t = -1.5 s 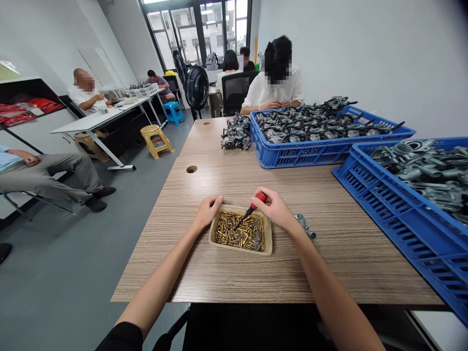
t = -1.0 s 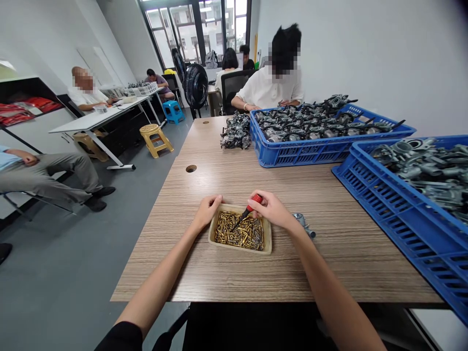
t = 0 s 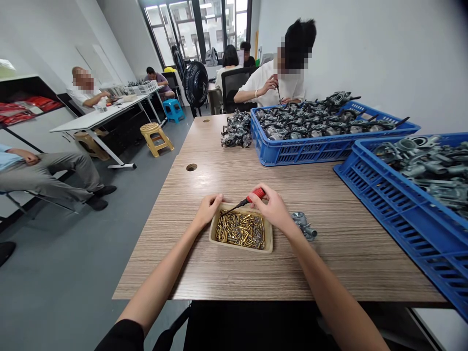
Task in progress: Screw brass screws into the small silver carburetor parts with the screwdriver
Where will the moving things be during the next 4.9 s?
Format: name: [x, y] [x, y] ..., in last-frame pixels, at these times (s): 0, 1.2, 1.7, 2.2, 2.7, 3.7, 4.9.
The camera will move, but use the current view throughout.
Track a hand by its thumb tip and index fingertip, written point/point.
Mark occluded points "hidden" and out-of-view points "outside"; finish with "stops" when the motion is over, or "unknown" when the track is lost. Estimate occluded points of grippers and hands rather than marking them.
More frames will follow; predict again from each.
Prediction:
red-handled screwdriver: [246, 201] [248, 215] [253, 214] [247, 217] [248, 214] [252, 211] [247, 222]
left hand: [223, 194]/[225, 206] [223, 194]/[225, 206] [224, 194]/[225, 206] [223, 194]/[226, 206] [223, 194]/[226, 205] [221, 223]/[222, 219] [217, 191]/[218, 203]
right hand: [249, 194]/[252, 197] [240, 217]/[243, 226] [244, 212]/[246, 221] [240, 215]/[243, 223] [243, 211]/[245, 218] [247, 208]/[248, 216] [241, 225]/[244, 228]

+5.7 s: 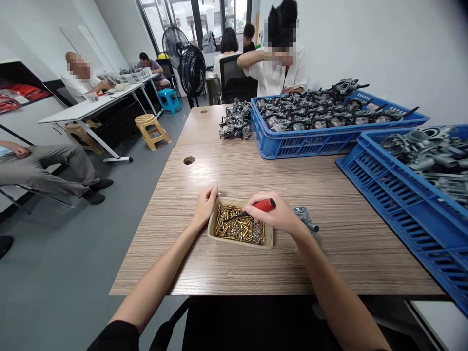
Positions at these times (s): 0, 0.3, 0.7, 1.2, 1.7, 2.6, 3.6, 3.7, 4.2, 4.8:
red-handled screwdriver: [252, 209] [246, 219] [248, 208] [255, 215] [250, 210] [252, 207] [256, 204] [253, 204] [255, 200] [269, 196]
right hand: [244, 210]/[245, 217] [239, 221]/[239, 227] [242, 209]/[242, 215] [247, 209]/[248, 217] [244, 207]/[244, 215] [245, 206]/[245, 214] [247, 197]/[249, 208] [245, 198]/[246, 209] [249, 191]/[247, 201] [264, 180]/[264, 197]

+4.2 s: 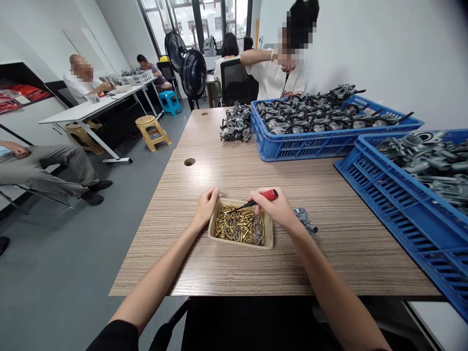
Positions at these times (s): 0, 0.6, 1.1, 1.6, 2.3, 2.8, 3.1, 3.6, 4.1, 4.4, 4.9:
red-handled screwdriver: [255, 201] [269, 197] [260, 206] [253, 207] [261, 207] [253, 209] [250, 211] [253, 205] [252, 202] [258, 199] [264, 198]
right hand: [250, 192]/[248, 202] [264, 182]/[264, 198] [252, 196]/[254, 209] [248, 199]/[247, 210] [251, 198]/[254, 211] [245, 203]/[245, 214] [243, 202]/[244, 212] [247, 196]/[246, 207] [248, 195]/[246, 204] [254, 191]/[250, 201] [261, 188]/[260, 200]

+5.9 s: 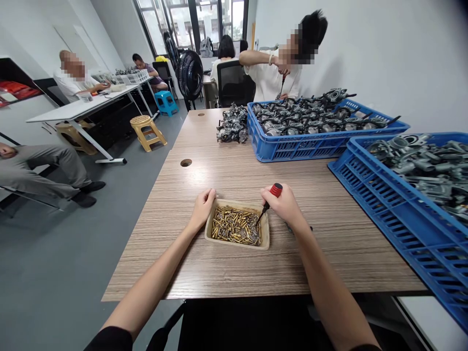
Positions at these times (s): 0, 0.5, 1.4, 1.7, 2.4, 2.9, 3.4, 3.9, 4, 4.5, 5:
red-handled screwdriver: [268, 203] [272, 200] [269, 202] [268, 204] [257, 209] [267, 201] [270, 198] [272, 198] [272, 198] [270, 204] [268, 206]
right hand: [261, 191]/[265, 205] [265, 187]/[268, 203] [259, 184]/[275, 203] [256, 186]/[266, 204] [246, 195]/[251, 210] [256, 185]/[263, 203] [263, 181]/[265, 198] [266, 179]/[267, 198] [266, 178]/[267, 198] [259, 185]/[265, 205] [253, 190]/[263, 208]

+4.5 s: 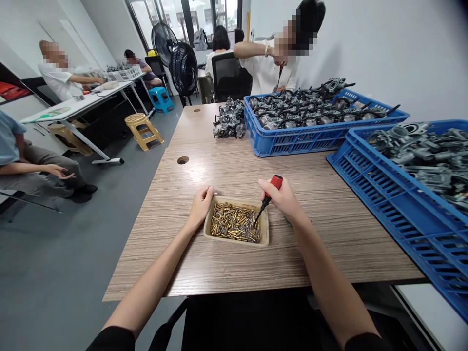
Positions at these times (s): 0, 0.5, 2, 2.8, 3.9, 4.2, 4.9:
red-handled screwdriver: [268, 199] [266, 201] [263, 205] [261, 206] [259, 195] [260, 193] [261, 188]
left hand: [214, 187]/[210, 199] [213, 187]/[209, 199] [214, 187]/[210, 199] [214, 187]/[210, 199] [214, 187]/[210, 199] [211, 185]/[210, 194] [224, 208]/[232, 203]
right hand: [256, 180]/[263, 200] [251, 186]/[261, 203] [248, 190]/[259, 206] [247, 195]/[258, 208] [252, 184]/[253, 197] [254, 181]/[254, 194] [264, 172]/[259, 185]

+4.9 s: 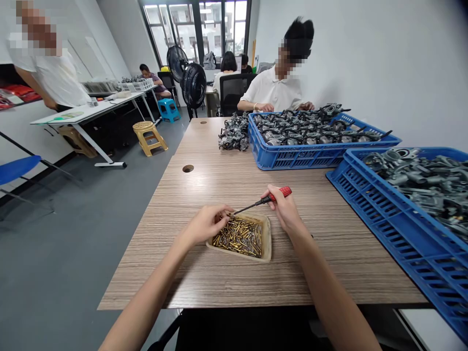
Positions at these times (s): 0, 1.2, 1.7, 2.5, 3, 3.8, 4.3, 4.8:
red-handled screwdriver: [265, 200] [262, 201] [263, 197] [251, 196] [250, 197] [259, 183] [247, 191] [245, 194]
small screw: [229, 215] [228, 216] [227, 206] [221, 199] [220, 199] hidden hidden [210, 192]
left hand: [228, 218]/[235, 214] [229, 219]/[234, 218] [227, 206]/[230, 206] [223, 200]/[224, 200] [223, 200]/[225, 199] [218, 196]/[218, 199] [212, 193]/[216, 190] [208, 190]/[207, 189]
right hand: [268, 185]/[263, 197] [265, 187]/[260, 198] [268, 185]/[261, 194] [254, 193]/[256, 193] [253, 194]/[256, 196] [269, 186]/[264, 188] [259, 192]/[257, 192] [255, 194]/[253, 195]

